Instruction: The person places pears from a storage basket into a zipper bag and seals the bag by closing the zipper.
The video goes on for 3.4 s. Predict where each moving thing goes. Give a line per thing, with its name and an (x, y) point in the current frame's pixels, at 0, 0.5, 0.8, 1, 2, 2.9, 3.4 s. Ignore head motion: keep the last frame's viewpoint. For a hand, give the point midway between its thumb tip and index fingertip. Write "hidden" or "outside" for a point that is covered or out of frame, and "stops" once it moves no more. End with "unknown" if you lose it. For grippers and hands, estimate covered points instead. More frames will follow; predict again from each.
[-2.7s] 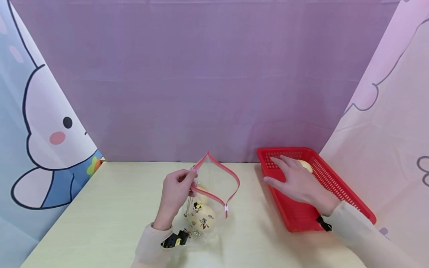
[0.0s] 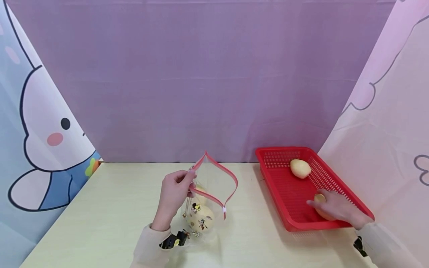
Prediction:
pale yellow pear: (324, 207) (318, 210) (313, 211) (313, 210) (309, 198) (305, 189) (297, 184)
right hand: (312, 198) (306, 207) (301, 212) (302, 212) (298, 196) (294, 185) (289, 179)

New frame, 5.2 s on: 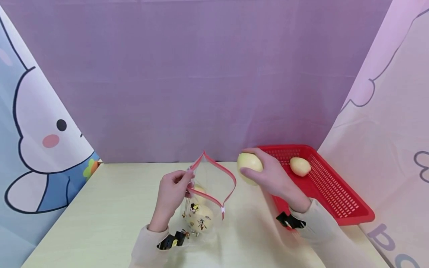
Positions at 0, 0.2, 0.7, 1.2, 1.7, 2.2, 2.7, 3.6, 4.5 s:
pale yellow pear: (250, 168) (245, 167) (231, 165) (221, 165) (213, 169) (211, 198) (212, 203) stops
right hand: (240, 162) (236, 162) (222, 159) (211, 160) (204, 165) (209, 163) (217, 160) (239, 154) (263, 147)

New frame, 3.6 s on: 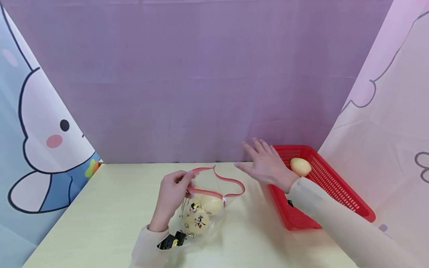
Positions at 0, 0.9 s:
right hand: (239, 155) (263, 149)

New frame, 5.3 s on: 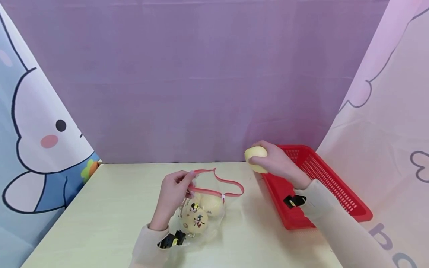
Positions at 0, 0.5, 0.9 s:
pale yellow pear: (257, 159) (246, 159) (235, 163)
right hand: (250, 156) (238, 156) (228, 161)

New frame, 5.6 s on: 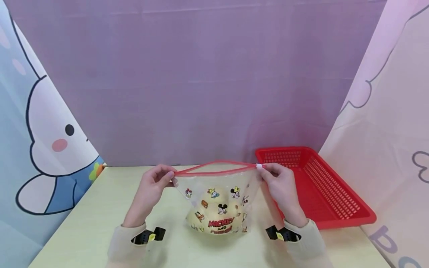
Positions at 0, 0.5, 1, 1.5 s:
clear cartoon-print zipper bag: (217, 201) (221, 202) (223, 209) (224, 207)
left hand: (175, 174) (181, 167) (246, 169) (253, 171)

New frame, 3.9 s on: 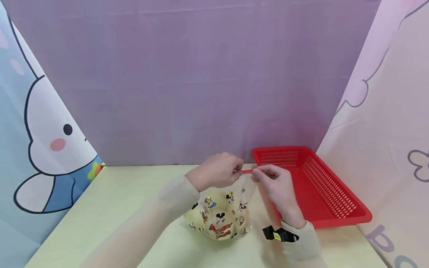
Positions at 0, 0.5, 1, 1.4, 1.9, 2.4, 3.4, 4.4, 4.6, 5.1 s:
left hand: (237, 175) (229, 175) (229, 176) (222, 176) (221, 176) (214, 176) (207, 175) (197, 176) (194, 176) (193, 175)
right hand: (252, 171) (253, 170) (255, 170) (256, 170) (256, 170) (258, 170) (259, 169) (262, 168) stops

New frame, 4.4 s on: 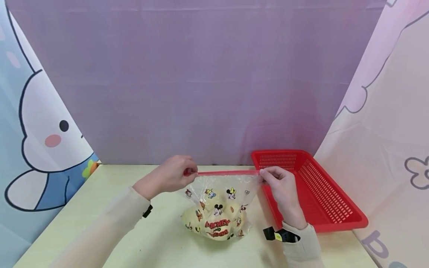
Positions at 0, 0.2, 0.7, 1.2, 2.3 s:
left hand: (195, 177) (193, 177) (191, 176) (184, 176) (175, 175)

